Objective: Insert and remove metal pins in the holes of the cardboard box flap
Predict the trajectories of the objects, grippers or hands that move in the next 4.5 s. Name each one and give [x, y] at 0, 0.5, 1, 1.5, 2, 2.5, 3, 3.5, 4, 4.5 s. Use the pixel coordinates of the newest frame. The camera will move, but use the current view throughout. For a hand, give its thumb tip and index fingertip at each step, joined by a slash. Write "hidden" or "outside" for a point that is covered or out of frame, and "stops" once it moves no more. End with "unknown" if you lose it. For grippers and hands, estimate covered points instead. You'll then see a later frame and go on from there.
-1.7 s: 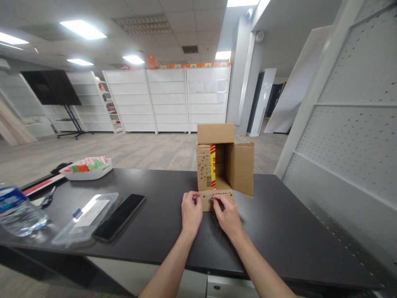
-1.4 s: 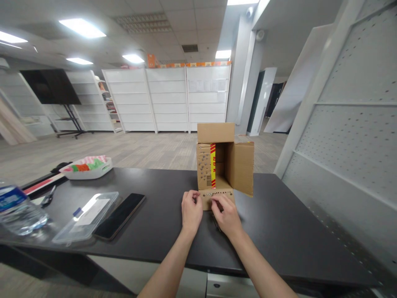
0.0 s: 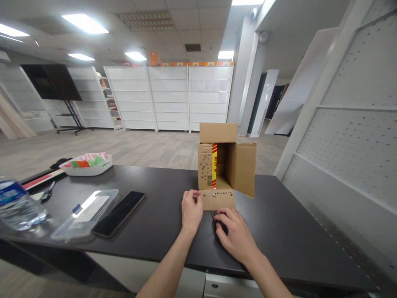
thin metal pin: hidden hidden hidden hidden [219, 214] [223, 199] [220, 197] [218, 196] stops
right hand: [221, 225]/[214, 222] [220, 228]/[211, 223] [220, 227]/[208, 227] [219, 228]/[212, 228] [221, 216]/[218, 217] [225, 199]/[226, 202] [222, 198]/[222, 199] [220, 198]/[219, 198] [221, 198]/[216, 195] [219, 200]/[214, 197]

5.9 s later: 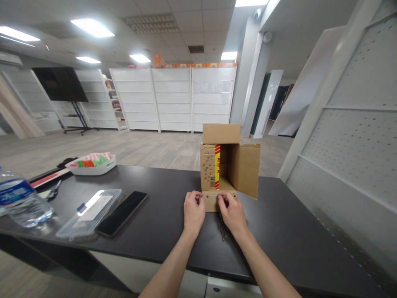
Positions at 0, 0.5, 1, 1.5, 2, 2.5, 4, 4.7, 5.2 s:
thin metal pin: hidden hidden hidden hidden hidden hidden [225, 202] [222, 193] [221, 194]
right hand: [221, 197]/[218, 199] [221, 197]/[218, 198] [221, 199]/[216, 197] [222, 199]/[217, 197] [226, 201]/[221, 200] [229, 234]/[219, 230] [226, 203]/[227, 204] [226, 194]/[225, 193] [225, 195]/[223, 194]

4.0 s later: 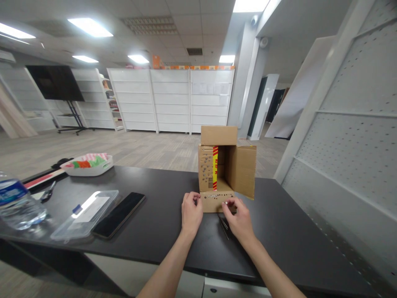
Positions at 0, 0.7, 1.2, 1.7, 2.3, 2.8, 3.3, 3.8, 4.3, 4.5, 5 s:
thin metal pin: [223, 203] [219, 194] stops
right hand: [224, 204]/[224, 205] [223, 195]/[222, 194] [222, 196]/[220, 195] [221, 197]/[217, 197] [217, 199]/[215, 196] [219, 197]/[217, 196] [222, 198]/[219, 196] [220, 200]/[216, 199] [221, 200]/[216, 198] stops

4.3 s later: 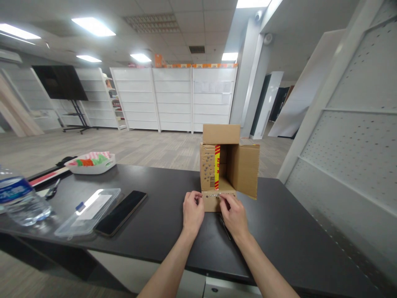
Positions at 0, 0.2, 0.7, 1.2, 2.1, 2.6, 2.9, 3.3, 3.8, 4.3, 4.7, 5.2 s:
thin metal pin: hidden hidden hidden hidden hidden hidden hidden [225, 215] [226, 210] [224, 203] [225, 201] [225, 195]
right hand: [223, 199]/[218, 197] [223, 199]/[218, 197] [226, 199]/[220, 197] [231, 206]/[226, 207] [227, 218]/[226, 218] [229, 216]/[229, 217] [231, 215]/[231, 218] [232, 214]/[231, 217] [233, 210]/[233, 215] [231, 207]/[231, 208] [231, 203]/[228, 199] [231, 198]/[228, 194]

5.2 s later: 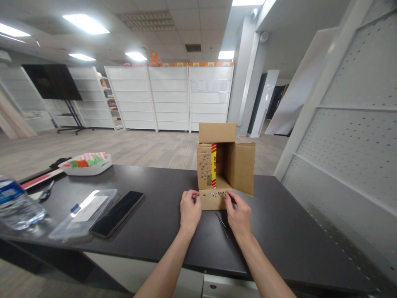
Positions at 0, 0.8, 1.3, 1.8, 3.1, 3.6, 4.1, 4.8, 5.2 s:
thin metal pin: hidden hidden hidden hidden hidden [224, 212] [227, 205] [226, 196] [225, 195]
right hand: [228, 197]/[225, 193] [221, 197]/[215, 188] [222, 195]/[218, 195] [222, 196]/[218, 196] [224, 218]/[221, 214] [229, 213]/[229, 216] [234, 206]/[233, 211] [232, 200]/[230, 199] [231, 198]/[228, 196]

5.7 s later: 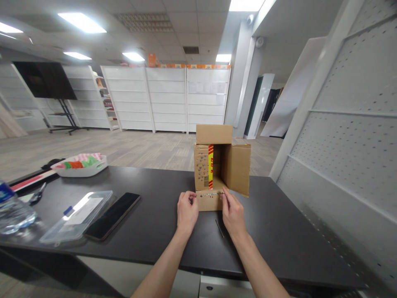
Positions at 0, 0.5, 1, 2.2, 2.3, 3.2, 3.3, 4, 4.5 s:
thin metal pin: [219, 228] [219, 228] [219, 228] [214, 217] [213, 216] [215, 211] [217, 209] [223, 196] [224, 195]
right hand: [225, 196]/[220, 189] [224, 196]/[221, 193] [222, 201]/[216, 195] [217, 218]/[214, 218] [218, 217]/[217, 218] [223, 210]/[220, 214] [224, 208]/[222, 210] [229, 199]/[226, 196] [229, 198]/[227, 195]

